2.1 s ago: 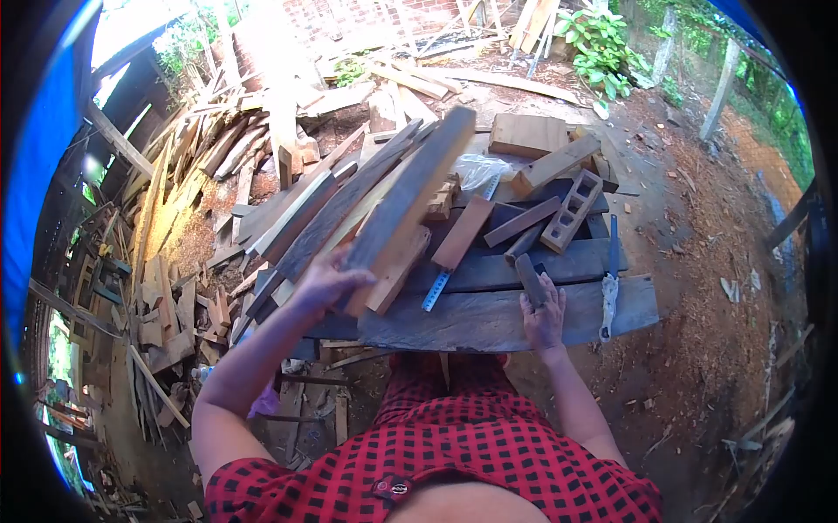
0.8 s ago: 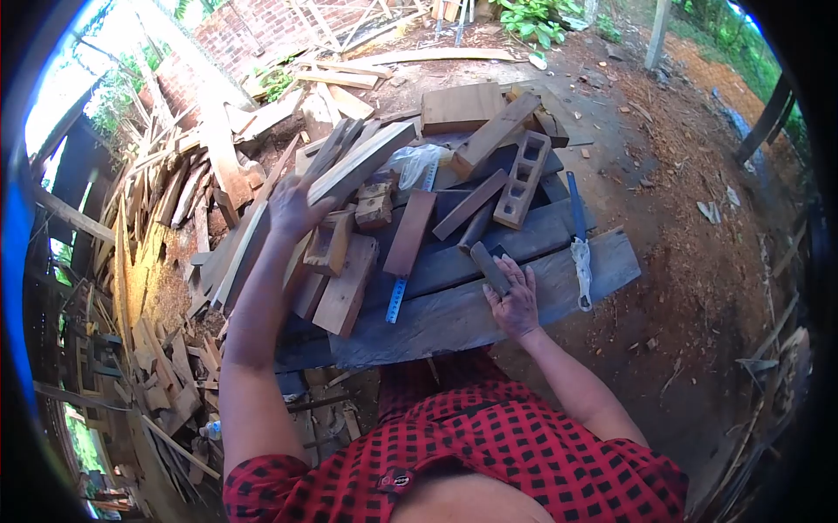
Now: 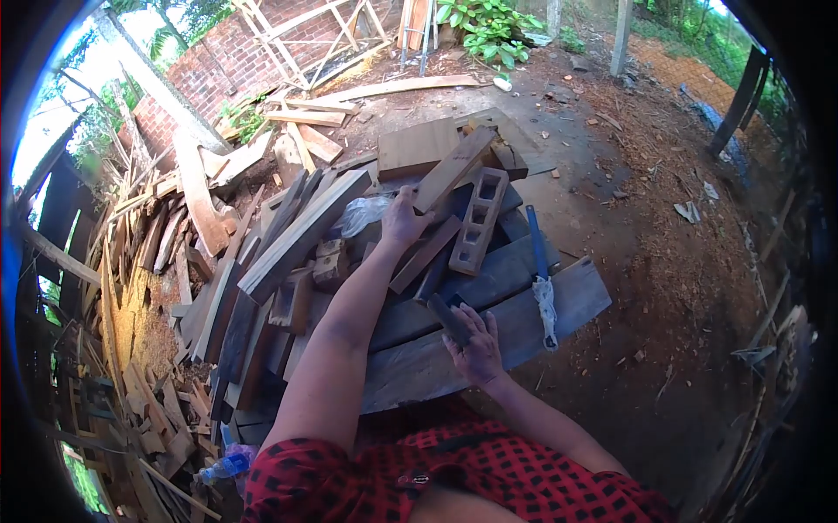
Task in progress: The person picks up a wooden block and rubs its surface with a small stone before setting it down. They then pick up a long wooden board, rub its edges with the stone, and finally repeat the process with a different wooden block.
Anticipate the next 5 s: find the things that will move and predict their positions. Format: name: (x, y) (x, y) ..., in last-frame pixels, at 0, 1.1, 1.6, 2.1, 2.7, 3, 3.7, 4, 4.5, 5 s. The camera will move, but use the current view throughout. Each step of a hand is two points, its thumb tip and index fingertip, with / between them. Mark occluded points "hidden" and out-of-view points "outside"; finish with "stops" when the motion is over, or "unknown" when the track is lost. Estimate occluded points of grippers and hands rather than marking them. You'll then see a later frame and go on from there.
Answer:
small dark sanding stone: (448, 319) (521, 291) (462, 321) (354, 421) (462, 319) (461, 303) (471, 290) (417, 350) (462, 301) (394, 365)
reddish-brown rectangular wooden block: (453, 169) (393, 378) (396, 374) (410, 359) (391, 374) (386, 379) (389, 378) (386, 380) (387, 379) (383, 384)
left hand: (433, 214)/(412, 190) (324, 413)/(339, 392) (371, 423)/(342, 380) (369, 416)/(340, 384) (374, 418)/(343, 384) (369, 425)/(341, 389) stops
right hand: (448, 339)/(452, 315) (508, 309)/(506, 309) (455, 338)/(467, 312) (365, 426)/(354, 407) (450, 332)/(466, 314) (449, 322)/(466, 297) (472, 315)/(474, 292) (407, 368)/(408, 341) (456, 322)/(463, 302) (391, 377)/(387, 359)

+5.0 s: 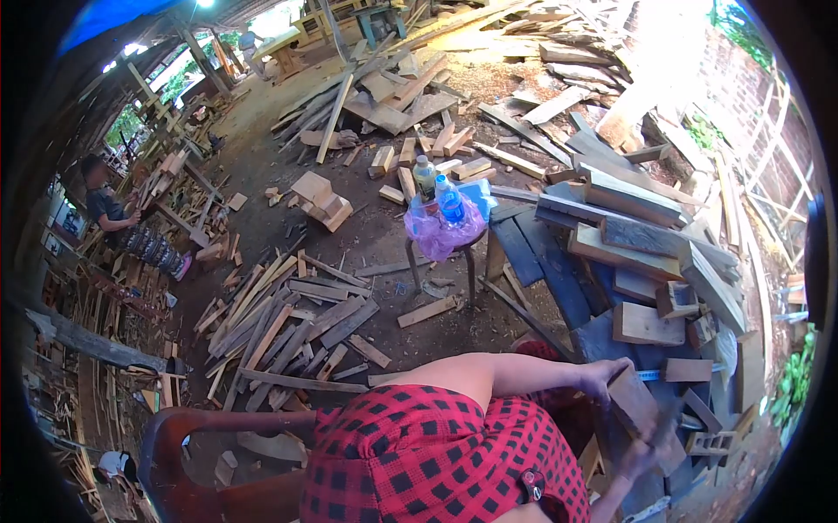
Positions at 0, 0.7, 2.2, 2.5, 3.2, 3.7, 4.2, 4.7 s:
small dark sanding stone: (664, 426) (679, 435) (676, 460) (625, 405) (681, 450) (653, 426) (630, 417) (682, 438)
reddish-brown rectangular wooden block: (644, 416) (642, 412) (647, 422) (653, 432) (655, 418) (654, 417) (663, 420) (636, 417)
left hand: (607, 410)/(630, 375) (605, 407)/(629, 374) (610, 410)/(635, 379) (606, 398)/(630, 380) (625, 406)/(626, 387) (613, 413)/(624, 388) (616, 409)/(624, 386) (614, 387)/(586, 401)
right hand: (656, 426)/(665, 417) (668, 436)/(678, 431) (660, 458)/(676, 456) (618, 415)/(641, 403) (669, 452)/(685, 450) (645, 431)/(664, 417) (625, 427)/(645, 413) (670, 441)/(685, 437)

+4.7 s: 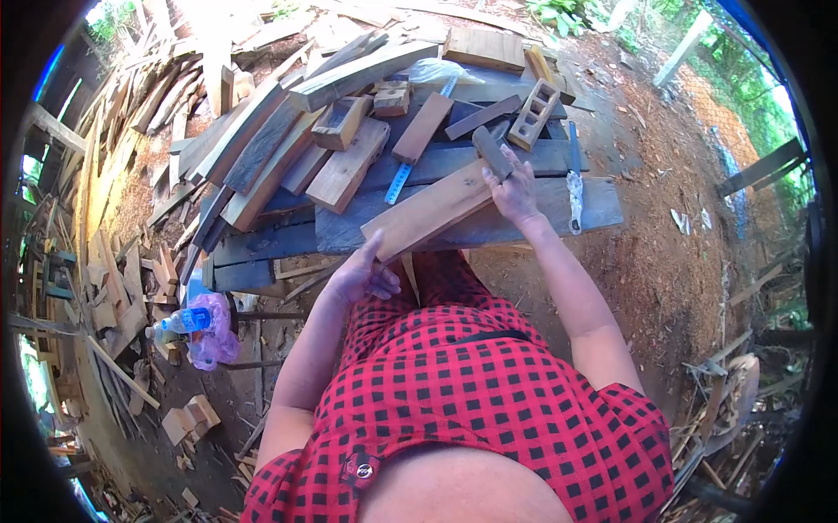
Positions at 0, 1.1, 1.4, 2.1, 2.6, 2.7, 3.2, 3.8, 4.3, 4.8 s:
small dark sanding stone: (492, 153) (456, 196) (425, 211) (397, 237) (445, 196) (390, 259) (431, 198) (523, 155) (524, 191) (521, 182)
reddish-brown rectangular wooden block: (433, 209) (433, 200) (438, 200) (438, 199) (438, 199) (440, 196) (439, 198) (442, 197) (442, 204) (421, 77)
left hand: (379, 233)/(393, 263) (394, 248)/(364, 215) (393, 249)/(364, 215) (391, 249)/(357, 217) (370, 237)/(392, 256) (358, 235)/(393, 258) (350, 231)/(392, 263) (355, 231)/(395, 252) (385, 236)/(382, 236) (375, 88)/(363, 92)
right hand: (488, 170)/(494, 149) (450, 209)/(451, 182) (424, 223)/(425, 194) (405, 248)/(399, 219) (439, 218)/(440, 190) (400, 265)/(389, 234) (431, 210)/(431, 180) (513, 172)/(520, 165) (511, 199)/(525, 179) (512, 197)/(527, 176)

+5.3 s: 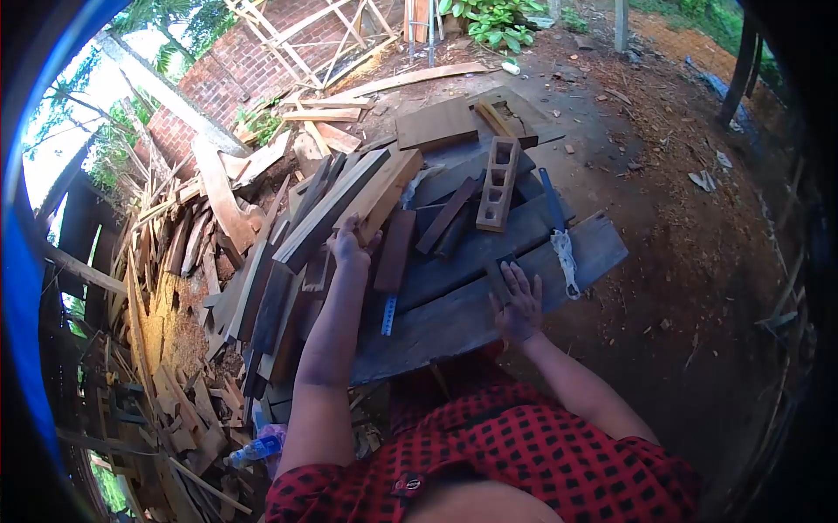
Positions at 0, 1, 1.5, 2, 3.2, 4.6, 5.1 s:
small dark sanding stone: (499, 284) (496, 279) (497, 282) (496, 280) (494, 289) (434, 331) (503, 250)
wooden piece with four square holes: (498, 183) (498, 183) (498, 183) (498, 183) (503, 172) (430, 318) (439, 319)
left hand: (352, 215)/(347, 219) (420, 329)/(396, 292) (431, 347)/(409, 313) (431, 346)/(409, 313) (490, 198)/(473, 205) (367, 347)/(392, 343) (381, 353)/(390, 347)
right hand: (493, 296)/(499, 270) (492, 296)/(499, 271) (490, 296)/(499, 272) (491, 295)/(500, 270) (491, 300)/(493, 278) (434, 341)/(426, 315) (498, 275)/(505, 261)

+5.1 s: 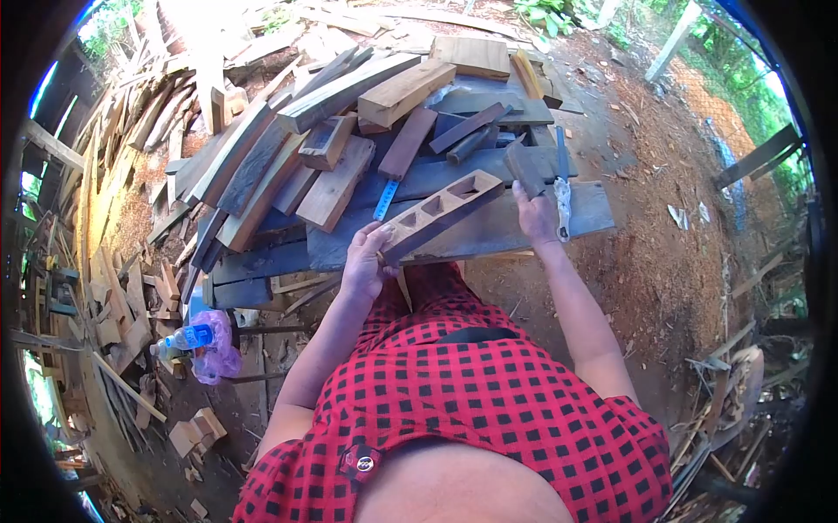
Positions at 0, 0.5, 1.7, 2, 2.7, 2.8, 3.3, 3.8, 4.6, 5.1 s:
small dark sanding stone: (524, 169) (430, 230) (548, 178) (511, 209) (507, 211) stops
wooden piece with four square holes: (440, 214) (437, 217) (431, 213) (480, 147) (522, 131) (523, 130) (513, 131) stops
left hand: (381, 227)/(389, 225) (365, 227)/(396, 233) (403, 238)/(402, 228) (431, 170)/(435, 173) (511, 135)/(514, 153) (510, 132)/(509, 153) (434, 186)/(429, 175) (362, 280)/(340, 252) (365, 301)/(339, 262) (370, 306)/(339, 261)
right hand: (515, 187)/(520, 180) (434, 240)/(431, 217) (535, 195)/(540, 187) (511, 224)/(520, 200) (501, 221)/(507, 200) stops

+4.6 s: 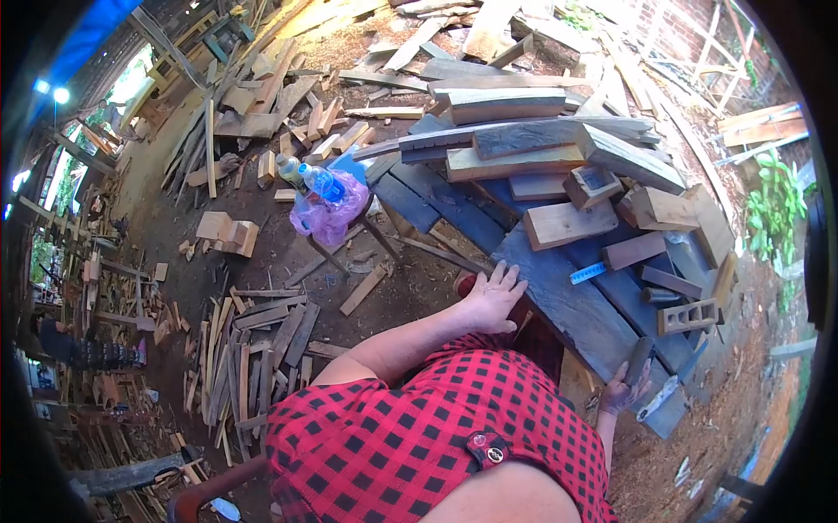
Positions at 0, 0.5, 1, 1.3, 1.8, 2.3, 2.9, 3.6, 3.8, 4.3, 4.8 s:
small dark sanding stone: (638, 360) (639, 361) (638, 361) (639, 361) (643, 362) (736, 344) hidden hidden hidden hidden hidden
yellowish wooden block: (725, 278) (725, 278) (725, 278) (725, 278) (725, 278) (725, 278) (725, 278) (732, 281) (739, 289) (711, 284) (591, 330)
left hand: (509, 327)/(522, 280) (508, 334)/(523, 280) (507, 333)/(523, 280) (511, 335)/(529, 281) (514, 337)/(529, 284) (513, 335)/(530, 284) (507, 298)/(524, 285) (512, 315)/(532, 289) (512, 318)/(533, 297) (600, 330)/(607, 288) (577, 328)/(587, 295)
right hand: (627, 365)/(644, 360) (628, 366)/(645, 359) (629, 365)/(645, 359) (625, 366)/(646, 359) (633, 368)/(650, 361) (730, 338)/(723, 347) (724, 298)/(732, 317) (732, 301)/(734, 313) (749, 306)/(746, 310) (732, 348)/(729, 335) (642, 349)/(636, 348)

